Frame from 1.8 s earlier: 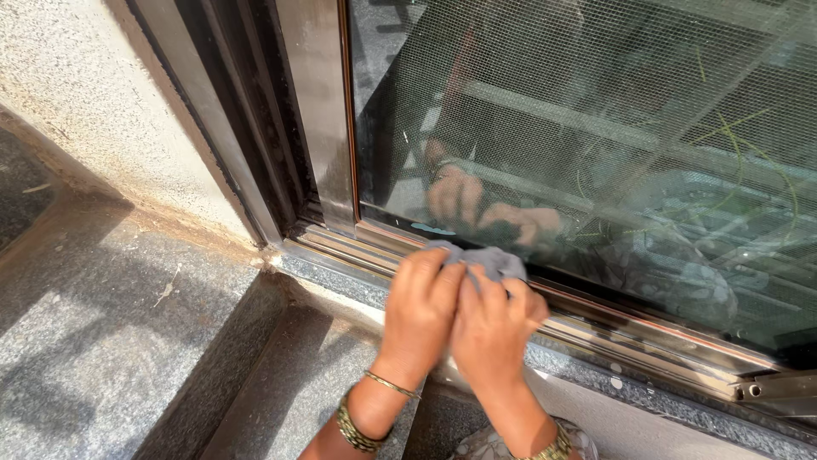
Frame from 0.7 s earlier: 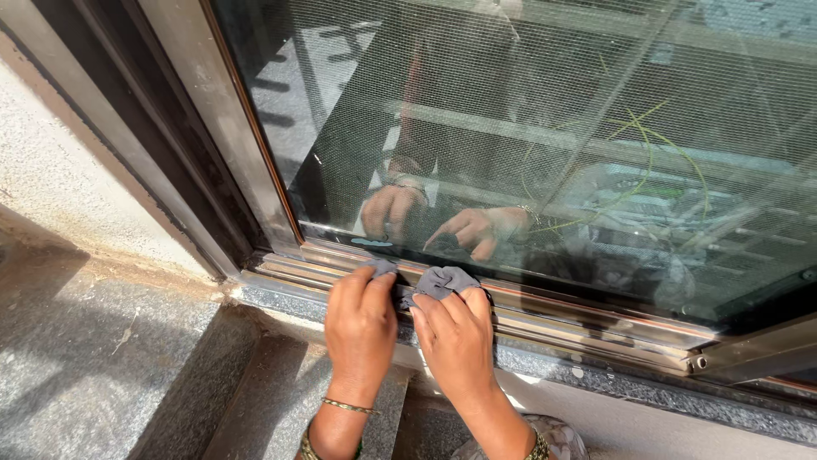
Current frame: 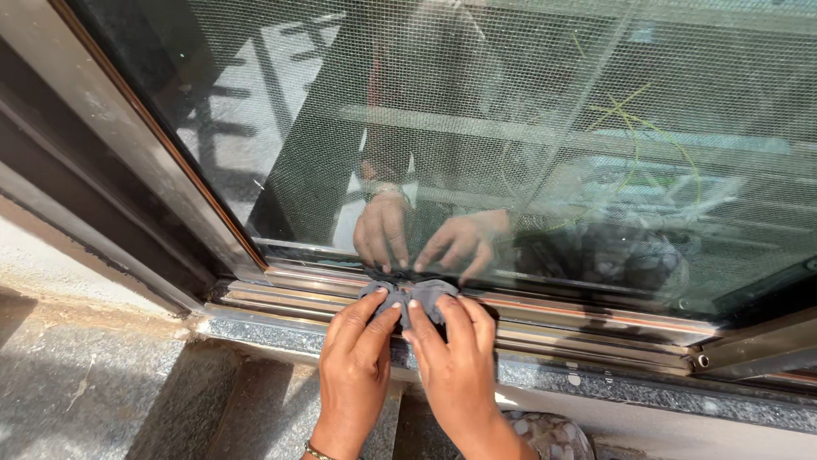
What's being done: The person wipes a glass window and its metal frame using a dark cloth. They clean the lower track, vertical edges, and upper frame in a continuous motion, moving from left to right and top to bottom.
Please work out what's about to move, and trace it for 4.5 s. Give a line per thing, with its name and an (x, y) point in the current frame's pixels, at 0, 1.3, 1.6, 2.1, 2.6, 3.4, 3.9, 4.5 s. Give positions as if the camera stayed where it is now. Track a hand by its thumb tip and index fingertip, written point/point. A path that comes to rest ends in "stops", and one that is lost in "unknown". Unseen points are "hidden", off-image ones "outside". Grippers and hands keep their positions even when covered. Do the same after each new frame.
dark grey cloth: (411, 299) (460, 299) (485, 301) (640, 321) (605, 309) (630, 319) (625, 328) (657, 337)
left hand: (381, 330)/(391, 304) (445, 334)/(453, 312) (464, 332)/(478, 314) (637, 359)/(645, 337) (589, 350)/(601, 328) (606, 357)/(621, 335) (596, 360)/(603, 349) (544, 335)/(548, 319)
right hand: (410, 337)/(415, 304) (469, 329)/(468, 305) (498, 335)/(494, 309) (629, 349)/(649, 330) (595, 337)/(610, 319) (616, 344)/(631, 327) (595, 375)/(614, 338) (638, 359)/(648, 336)

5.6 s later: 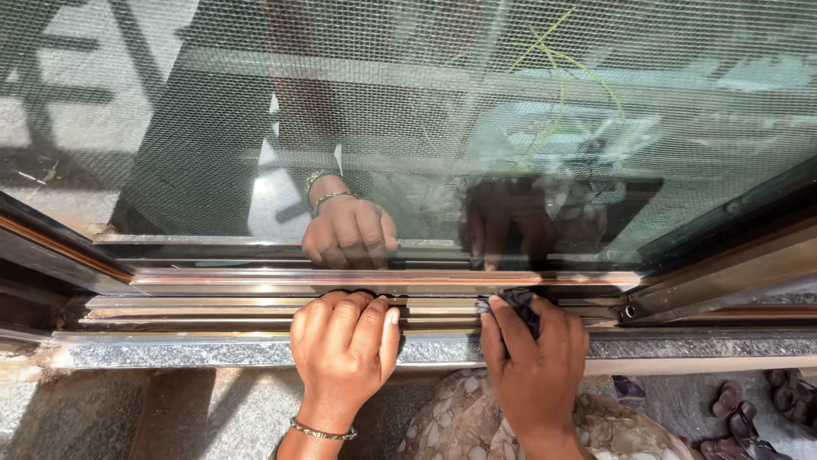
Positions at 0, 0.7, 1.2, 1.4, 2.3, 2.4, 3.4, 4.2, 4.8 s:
dark grey cloth: (513, 307) (460, 301) (366, 306) (357, 307) (286, 312) (277, 311) (24, 324) (39, 331) (305, 330)
left hand: (393, 306)/(385, 297) (351, 309)/(342, 295) (333, 322)/(324, 299) (330, 325)/(322, 299) (263, 338)/(254, 329) (260, 337)/(251, 326) (20, 437)/outside outside (205, 432)/(213, 331)
right hand: (486, 320)/(494, 301) (436, 325)/(441, 299) (347, 337)/(345, 303) (341, 341)/(337, 305) (282, 350)/(272, 318) (281, 349)/(269, 316) (47, 354)/(23, 323) (27, 412)/(23, 383) (297, 372)/(272, 356)

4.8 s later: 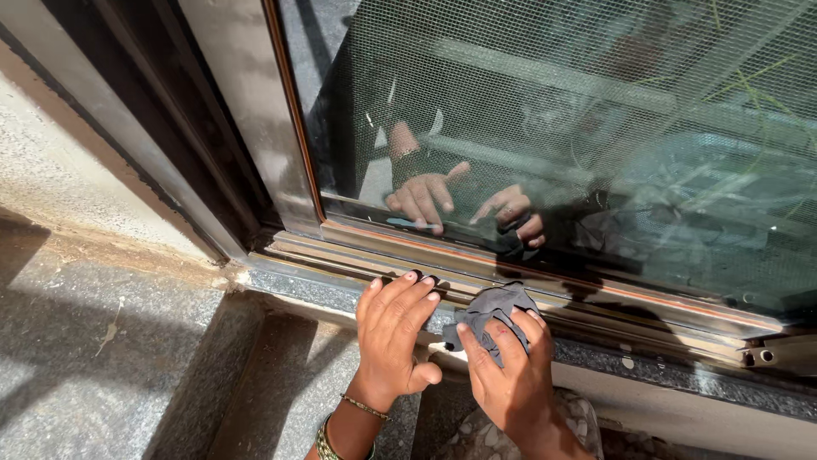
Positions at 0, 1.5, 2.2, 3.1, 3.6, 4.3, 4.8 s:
dark grey cloth: (493, 316) (643, 345) (757, 392) (812, 391) outside outside outside
left hand: (437, 373)/(433, 293) (669, 390)/(655, 339) (687, 392)/(661, 331) (688, 384)/(661, 314) outside outside outside/(801, 413)
right hand: (474, 350)/(463, 329) (602, 379)/(613, 368) (732, 404)/(755, 391) (774, 413)/outside (770, 371)/outside (759, 378)/(794, 358) outside

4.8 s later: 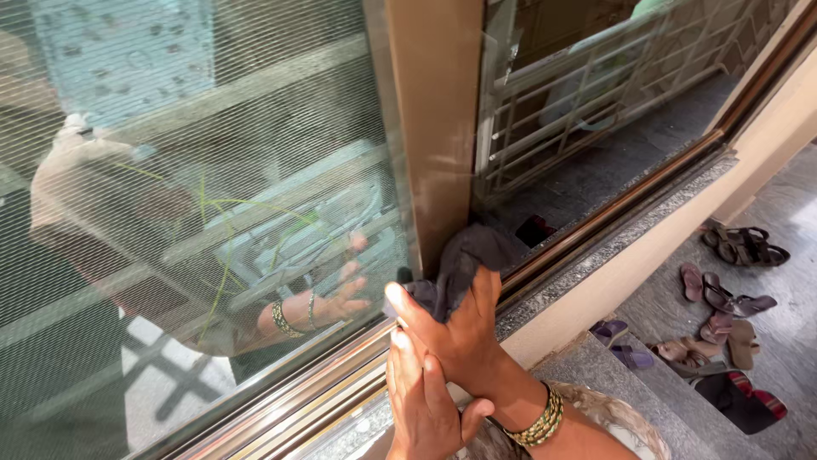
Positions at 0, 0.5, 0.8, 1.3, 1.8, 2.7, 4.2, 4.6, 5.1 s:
dark grey cloth: (462, 266) (528, 225) (483, 282) (564, 237) (476, 308) (578, 256) (528, 289) (451, 332) (528, 282)
left hand: (487, 402)/(423, 356) (493, 408)/(434, 350) (490, 414)/(443, 354) (495, 404)/(453, 349) (500, 412)/(457, 344) (503, 387)/(473, 328) (499, 405)/(467, 343) (468, 431)/(435, 359) (477, 436)/(444, 363)
right hand: (395, 319)/(392, 291) (460, 281)/(482, 232) (445, 340)/(445, 302) (529, 266)/(557, 235) (445, 351)/(449, 328) (552, 271)/(571, 255) (510, 305)/(521, 288) (420, 382)/(425, 357) (520, 299)/(525, 284)

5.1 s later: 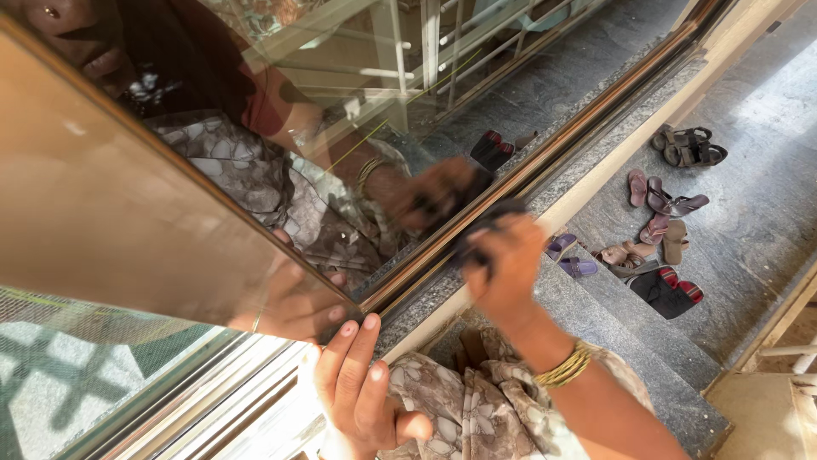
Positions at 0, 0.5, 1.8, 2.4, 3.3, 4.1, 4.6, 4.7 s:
dark grey cloth: (485, 233) (452, 266) (636, 97) (667, 101) hidden hidden hidden hidden
left hand: (422, 432)/(376, 357) (463, 391)/(416, 311) (598, 191)/(598, 163) (614, 153)/(619, 149) outside unknown
right hand: (477, 252)/(482, 235) (432, 298)/(441, 278) (607, 114)/(630, 97) (663, 78)/(692, 56) unknown

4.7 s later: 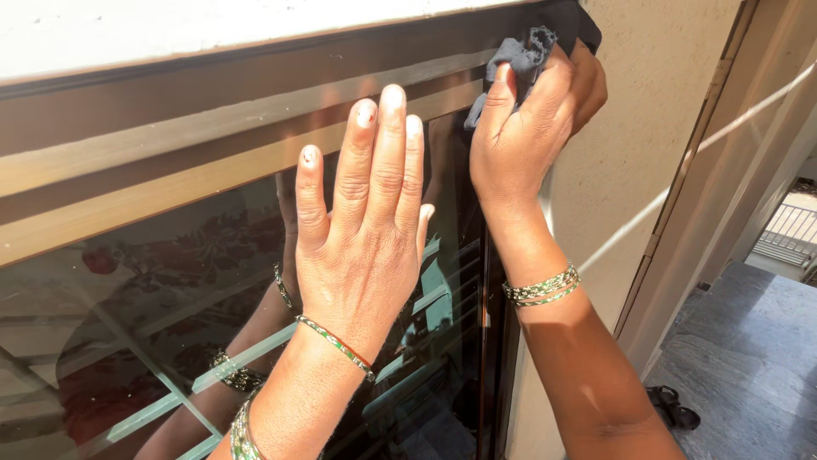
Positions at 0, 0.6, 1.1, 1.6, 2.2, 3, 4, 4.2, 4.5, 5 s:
dark grey cloth: (534, 54) (458, 78) (552, 35) (368, 62) (466, 44) (462, 71) (330, 7) (178, 24) outside (323, 98)
left hand: (430, 204)/(410, 116) (485, 228)/(389, 111) (452, 226)/(366, 107) (365, 226)/(253, 118) (384, 218)/(290, 106) (375, 233)/(273, 106) (137, 291)/outside (117, 314)/outside (17, 359)/outside outside
right hand: (500, 68)/(543, 43) (441, 133)/(430, 98) (533, 53)/(556, 30) (337, 127)/(354, 45) (436, 79)/(474, 25) (437, 105)/(451, 91) (320, 30)/outside (162, 71)/(180, 7) outside (303, 133)/(334, 98)

